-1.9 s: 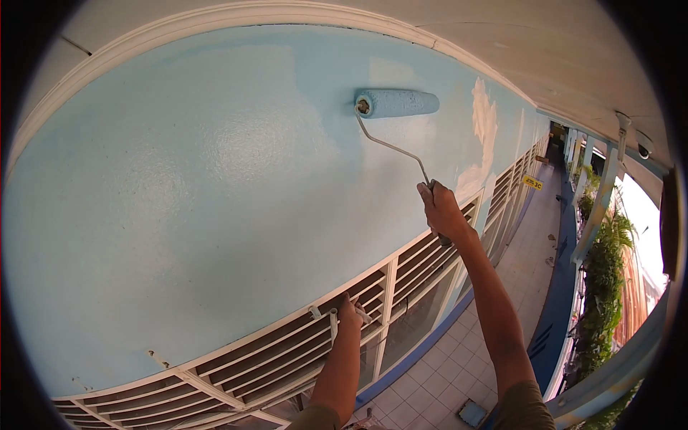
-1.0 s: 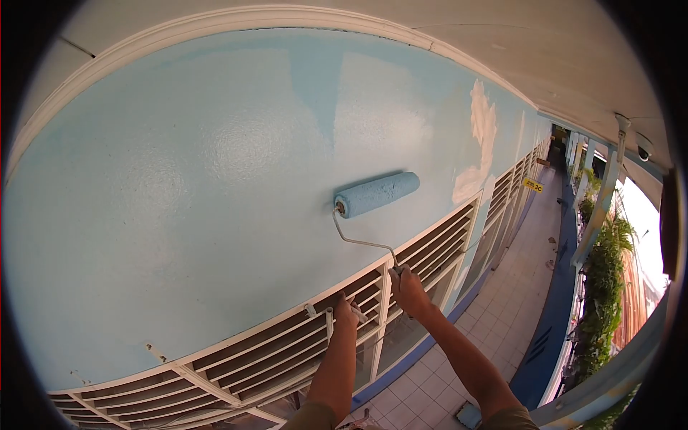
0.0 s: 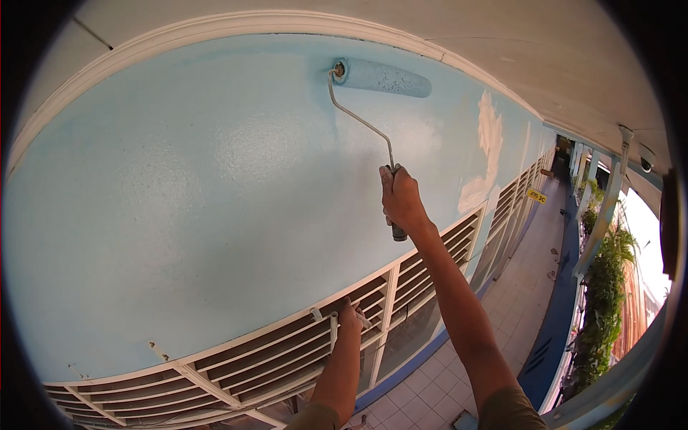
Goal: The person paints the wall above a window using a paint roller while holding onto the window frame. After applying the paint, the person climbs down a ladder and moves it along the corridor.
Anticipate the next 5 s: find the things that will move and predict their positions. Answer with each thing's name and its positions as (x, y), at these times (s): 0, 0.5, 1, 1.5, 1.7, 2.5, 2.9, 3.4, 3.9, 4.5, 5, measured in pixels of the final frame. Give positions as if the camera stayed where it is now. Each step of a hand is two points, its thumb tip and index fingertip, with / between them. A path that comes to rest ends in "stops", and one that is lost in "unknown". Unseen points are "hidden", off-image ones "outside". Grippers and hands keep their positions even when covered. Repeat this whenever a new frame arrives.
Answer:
blue paint roller: (382, 77) (368, 175) (381, 239) (318, 147) (245, 142) (289, 105) (202, 122) (352, 101) (265, 108) (278, 106) (150, 135)
right hand: (381, 171)/(388, 189) (373, 265)/(381, 272) (428, 306)/(439, 302) (429, 183)/(448, 175) (380, 161)/(399, 146) (401, 130)/(416, 122) (340, 130)/(360, 118) (446, 133)/(460, 129) (387, 127)/(407, 120) (395, 133)/(415, 127) (282, 142)/(308, 129)

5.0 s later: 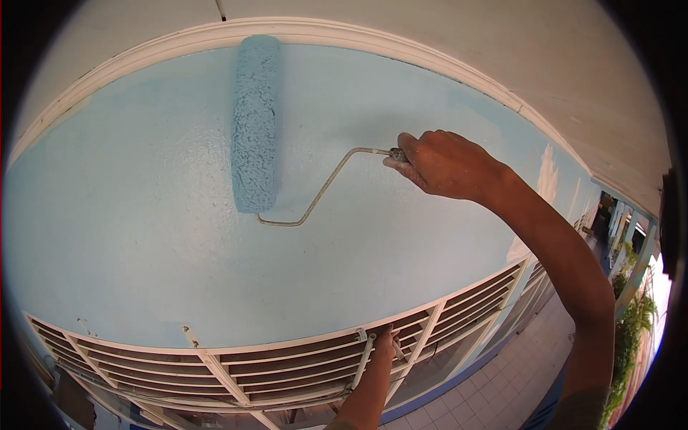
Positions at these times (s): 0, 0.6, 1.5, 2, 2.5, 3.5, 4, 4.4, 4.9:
blue paint roller: (256, 124) (408, 130) (439, 140) (486, 148) (500, 177) (509, 177) (511, 166) (484, 249) (493, 224)
right hand: (395, 168)/(419, 161) (505, 178)/(520, 178) (523, 183)/(537, 184) (550, 191)/(559, 192) (521, 241)/(528, 257) (514, 238)/(520, 257) (506, 227)/(510, 247) (479, 305)/(480, 321) (492, 284)/(495, 299)

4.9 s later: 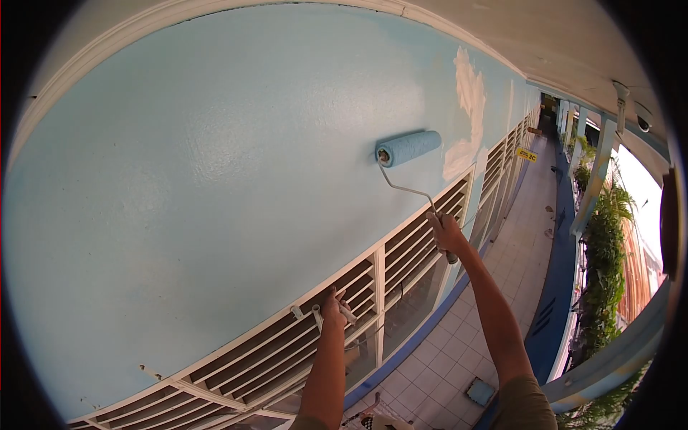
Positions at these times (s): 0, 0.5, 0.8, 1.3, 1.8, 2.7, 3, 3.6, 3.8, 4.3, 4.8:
blue paint roller: (409, 147) (413, 103) (417, 173) (431, 246) (423, 323) (421, 273) (397, 234) (347, 236) (314, 253) (350, 232) (303, 257)
left hand: (331, 286)/(342, 291) (331, 285)/(341, 290) (331, 286)/(336, 289) (329, 288)/(338, 292) (297, 344)/(308, 348) (222, 358)/(229, 363) stops
right hand: (428, 215)/(438, 230) (432, 168)/(443, 189) (434, 229)/(442, 246) (442, 305)/(447, 320) (413, 361)/(418, 369) (452, 331)/(456, 344) (455, 286)/(462, 297) (421, 245)/(440, 241) (393, 254)/(413, 249) (423, 241)/(439, 237) (387, 256)/(405, 246)

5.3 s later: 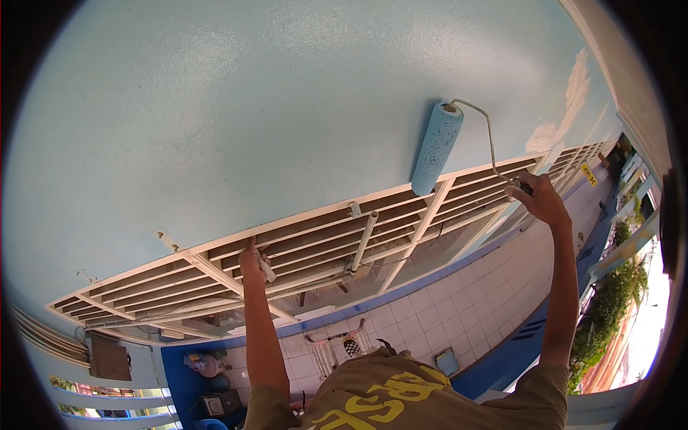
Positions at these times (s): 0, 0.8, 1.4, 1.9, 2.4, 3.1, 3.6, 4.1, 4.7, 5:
blue paint roller: (436, 148) (388, 161) (389, 161) (470, 149) (425, 159) (487, 244) (427, 337) (421, 333) (396, 324) (383, 322)
right hand: (509, 189)/(521, 191) (476, 197)/(492, 195) (476, 196)/(493, 193) (527, 191)/(542, 198) (500, 195)/(517, 197) (471, 299)/(471, 309) (420, 353)/(418, 354) (415, 352)/(421, 355) (406, 347)/(412, 350) (396, 345)/(402, 348)

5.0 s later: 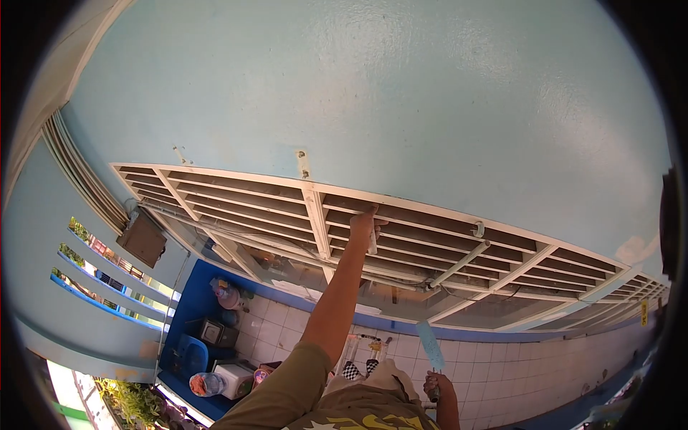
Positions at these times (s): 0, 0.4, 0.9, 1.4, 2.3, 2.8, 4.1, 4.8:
blue paint roller: (431, 345) (417, 340) (409, 342) (387, 335) (377, 326) (363, 324) (332, 332) (329, 337)
left hand: (374, 204)/(377, 214) (378, 202)/(377, 210) (376, 204)/(378, 205) (377, 204)/(377, 206) (375, 205)/(380, 213) (340, 290)/(341, 296) (348, 392)/(344, 397) (348, 391)/(346, 396)
right hand: (428, 371)/(432, 377) (418, 366)/(421, 372) (410, 367)/(414, 373) (392, 360)/(397, 363) (375, 345)/(378, 347) (373, 342)/(374, 344) (362, 340)/(365, 336) (358, 343)/(360, 338)

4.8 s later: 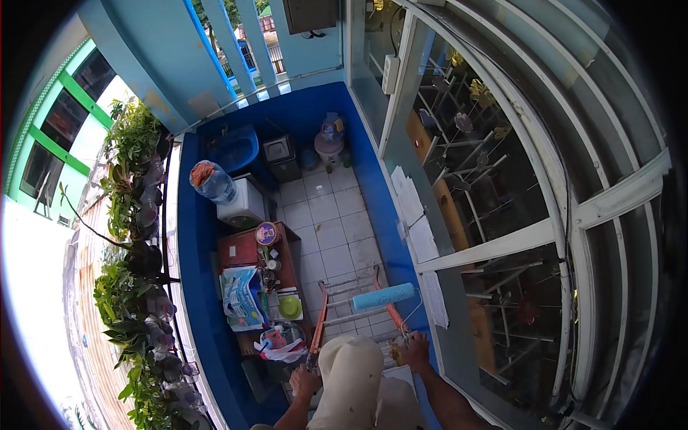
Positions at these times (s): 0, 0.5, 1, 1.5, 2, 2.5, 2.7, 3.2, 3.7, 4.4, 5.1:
blue paint roller: (384, 297) (388, 293) (391, 289) (390, 290) (387, 294) (382, 300) (382, 299) (378, 306) (371, 310) (356, 344) (372, 364)
orange and silver folding ladder: (357, 320) (357, 320) (357, 320) (357, 320) (357, 320) (357, 320) (357, 320) (357, 320) (357, 320) (357, 320) (359, 349)
left hand: (317, 370)/(307, 369) (317, 371)/(308, 368) (315, 369)/(307, 370) (315, 368)/(305, 368) (312, 369)/(305, 370) (311, 370)/(305, 372) (312, 370)/(308, 363) (311, 373)/(312, 369) (312, 377)/(312, 369) (311, 377)/(314, 372) (310, 384)/(314, 373)
right hand: (401, 343)/(408, 340) (402, 341)/(409, 340) (403, 342)/(409, 339) (406, 343)/(411, 337) (405, 343)/(410, 338) (400, 347)/(407, 340) (402, 349)/(407, 343) (404, 348)/(409, 342) (404, 349)/(409, 345) (401, 360)/(407, 354) (405, 371)/(410, 366)

